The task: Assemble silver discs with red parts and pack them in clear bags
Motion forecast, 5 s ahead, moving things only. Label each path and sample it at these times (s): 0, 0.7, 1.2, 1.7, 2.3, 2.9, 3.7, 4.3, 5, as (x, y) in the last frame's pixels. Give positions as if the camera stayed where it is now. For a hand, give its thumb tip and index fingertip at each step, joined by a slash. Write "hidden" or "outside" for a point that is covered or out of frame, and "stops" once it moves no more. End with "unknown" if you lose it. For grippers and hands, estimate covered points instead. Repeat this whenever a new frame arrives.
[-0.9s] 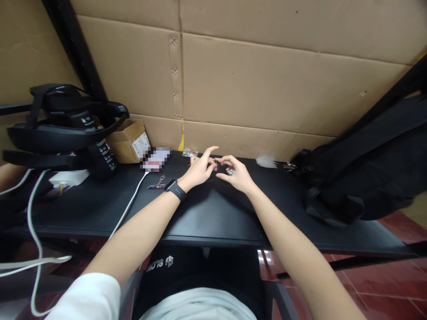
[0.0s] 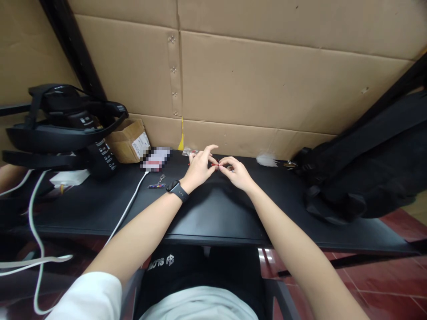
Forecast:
silver disc: (218, 166) (217, 171) (217, 181) (215, 184) stops
small red part: (219, 166) (220, 169) (220, 176) (216, 181) stops
silver disc: hidden hidden (233, 169) (233, 169) (233, 169) (233, 169) (232, 168) (233, 166) (225, 165)
small red part: hidden hidden hidden hidden hidden (202, 166) (201, 168) (204, 164) (209, 159)
clear plastic bag: hidden hidden hidden hidden (251, 159) (218, 163) stops
left hand: (216, 167)/(218, 149) (218, 174)/(221, 158) (217, 176)/(222, 162) (213, 181)/(223, 171) (215, 176)/(219, 170) (198, 164)/(202, 165) (202, 171)/(203, 172) (208, 162)/(208, 165) (210, 159)/(209, 157)
right hand: (219, 167)/(219, 168) (222, 169)/(222, 171) (231, 173)/(233, 171) (267, 169)/(268, 164) (254, 161)/(253, 155) (230, 171)/(227, 161) (233, 174)/(230, 166) (234, 171)/(231, 161) (224, 172)/(223, 161)

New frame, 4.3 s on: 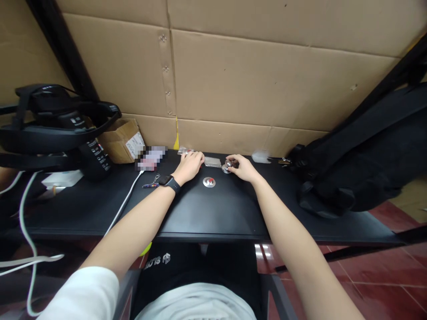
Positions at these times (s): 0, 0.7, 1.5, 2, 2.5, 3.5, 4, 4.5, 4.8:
silver disc: (209, 182) (209, 182) (209, 182) (209, 182) (209, 182) (209, 182) (209, 182) (211, 179) (214, 163)
small red part: (209, 180) (209, 180) (209, 180) (209, 180) (209, 180) (209, 180) (209, 180) (213, 177) (217, 163)
silver disc: (228, 164) (218, 163) (213, 160) (212, 160) (211, 161) (210, 161) (208, 165) (204, 163) (211, 162)
small red part: (199, 163) (203, 157) (211, 160) (212, 158) (213, 160) (213, 163) (211, 165) (201, 165) (206, 163)
left hand: (202, 161)/(203, 164) (204, 158)/(203, 156) (211, 159)/(211, 161) (211, 160)/(211, 162) (210, 161)/(211, 163) (211, 156)/(212, 157) (210, 169)/(211, 168) (202, 162)/(202, 163) (208, 163)/(208, 164)
right hand: (229, 169)/(226, 160) (219, 170)/(217, 160) (212, 168)/(217, 156) (211, 169)/(216, 157) (212, 167)/(216, 159) (215, 164)/(215, 166) (215, 167)/(214, 167) (213, 177)/(211, 179) (215, 164)/(216, 165)

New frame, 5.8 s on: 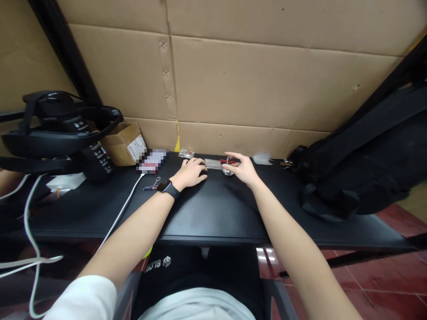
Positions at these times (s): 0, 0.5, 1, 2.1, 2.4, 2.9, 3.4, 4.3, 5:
silver disc: (228, 161) (235, 159) (238, 156) (233, 184) (235, 190) (226, 191) (221, 187) (217, 182) (216, 184)
small red part: (232, 162) (239, 160) (242, 157) (236, 181) (237, 186) (226, 187) (224, 185) (218, 183) (217, 181)
silver disc: (227, 161) (233, 159) (237, 156) (232, 185) (234, 192) (225, 193) (220, 188) (215, 182) (214, 185)
small red part: (223, 161) (230, 158) (233, 156) hidden hidden hidden hidden hidden hidden
clear plastic bag: (213, 164) (213, 158) (220, 167) (219, 183) (221, 181) (217, 180) (217, 183) stops
left hand: (206, 175)/(207, 173) (204, 166)/(210, 153) (211, 165)/(211, 168) (218, 208)/(227, 198) (216, 209)/(227, 197) (216, 207)/(227, 200) (215, 207)/(227, 199) (201, 184)/(209, 181) (207, 182)/(204, 183)
right hand: (222, 166)/(224, 154) (228, 162)/(230, 153) (231, 160)/(233, 151) (235, 195)/(231, 184) (237, 202)/(237, 191) (231, 198)/(225, 191) (226, 189)/(225, 182) (225, 182)/(221, 178) (222, 181)/(222, 173)

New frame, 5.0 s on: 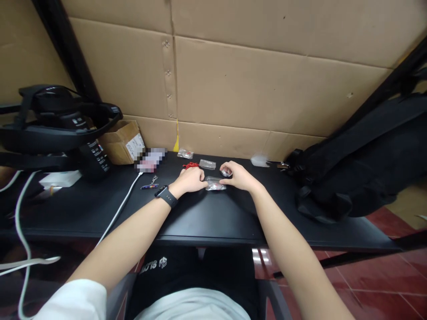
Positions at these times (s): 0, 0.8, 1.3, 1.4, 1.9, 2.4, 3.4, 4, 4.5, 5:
silver disc: (214, 185) (210, 181) (211, 170) (212, 168) (213, 166) (213, 166) (215, 166) (196, 153) stops
small red part: (215, 182) (214, 180) (214, 168) (214, 167) (214, 164) (214, 166) (216, 165) hidden hidden hidden
silver disc: (213, 186) (210, 182) (210, 170) (211, 169) (212, 166) (212, 167) (214, 167) (195, 154) stops
clear plastic bag: (214, 184) (210, 181) (209, 169) (210, 168) (211, 166) (211, 167) (216, 167) (195, 152) stops
left hand: (205, 182)/(202, 183) (203, 177)/(208, 170) (204, 169)/(205, 158) (204, 168)/(204, 158) (205, 168)/(200, 156) (207, 169)/(201, 158) (210, 168)/(203, 160) (190, 153)/(187, 145) (188, 154)/(191, 154) (190, 164)/(194, 161)
right hand: (221, 182)/(220, 174) (218, 181)/(213, 171) (216, 174)/(216, 162) (217, 172)/(218, 161) (218, 171)/(219, 160) (218, 170)/(216, 163) (219, 166)/(221, 168) (224, 165)/(223, 161) (216, 172)/(213, 165) (214, 163)/(210, 159)

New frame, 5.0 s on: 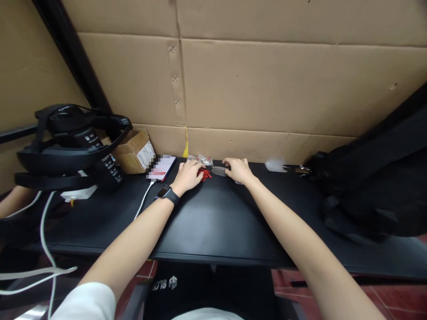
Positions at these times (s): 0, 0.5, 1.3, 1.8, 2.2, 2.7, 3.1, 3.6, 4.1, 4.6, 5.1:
clear plastic bag: hidden hidden hidden (275, 165) (275, 165) (252, 170) (221, 198) stops
silver disc: (239, 177) (239, 177) (239, 177) (239, 177) (239, 177) (239, 177) (239, 177) (238, 177) (239, 177) (225, 176) (224, 174)
small red part: hidden hidden hidden (213, 182) (212, 183) (213, 173) (206, 170) (207, 171) (209, 171) (222, 174) (222, 173)
left hand: (201, 171)/(205, 167) (209, 180)/(214, 181) (211, 183)/(211, 186) (211, 186)/(215, 184) (211, 185)/(214, 183) (209, 175)/(213, 178) (204, 169)/(208, 170) (209, 173)/(211, 171) (211, 172)/(211, 174) (223, 176)/(223, 176) (223, 177)/(224, 177)
right hand: (226, 169)/(222, 165) (272, 162)/(271, 158) (278, 173)/(272, 169) (274, 172)/(271, 165) (274, 171)/(272, 164) (258, 166)/(254, 163) (234, 184)/(227, 179) (240, 181)/(239, 174) (239, 180)/(239, 174) (226, 185)/(229, 171) (224, 183)/(231, 173)

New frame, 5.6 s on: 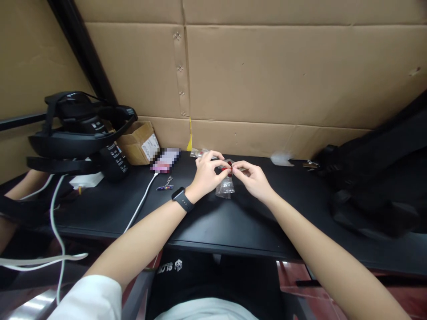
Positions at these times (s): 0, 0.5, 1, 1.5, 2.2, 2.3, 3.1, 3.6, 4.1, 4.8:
silver disc: (229, 168) (232, 174) (244, 185) (245, 190) stops
small red part: (228, 168) (235, 171) (248, 182) (246, 186) (246, 186) (246, 186) (246, 186) (246, 186) hidden hidden
silver disc: (243, 172) (243, 172) (243, 172) (243, 171) (243, 171) (243, 172) (242, 170) (240, 165) (230, 167) (231, 167)
small red part: hidden hidden hidden hidden hidden hidden hidden (219, 167) (229, 167) (232, 169)
left hand: (229, 169)/(230, 170) (232, 181)/(234, 174) (210, 171)/(213, 169) (202, 168)/(201, 161) (176, 167)/(163, 151) (184, 165)/(177, 152) (210, 165)/(212, 168) (221, 168)/(222, 169) (228, 169)/(230, 170) (229, 169)/(230, 169)
right hand: (232, 170)/(232, 172) (237, 170)/(238, 174) (247, 179)/(249, 181) (245, 176)/(241, 170) (244, 177)/(240, 167) (244, 176)/(240, 168) (245, 173)/(242, 166) (240, 169)/(242, 159) (231, 177)/(231, 161) (234, 170)/(231, 174)

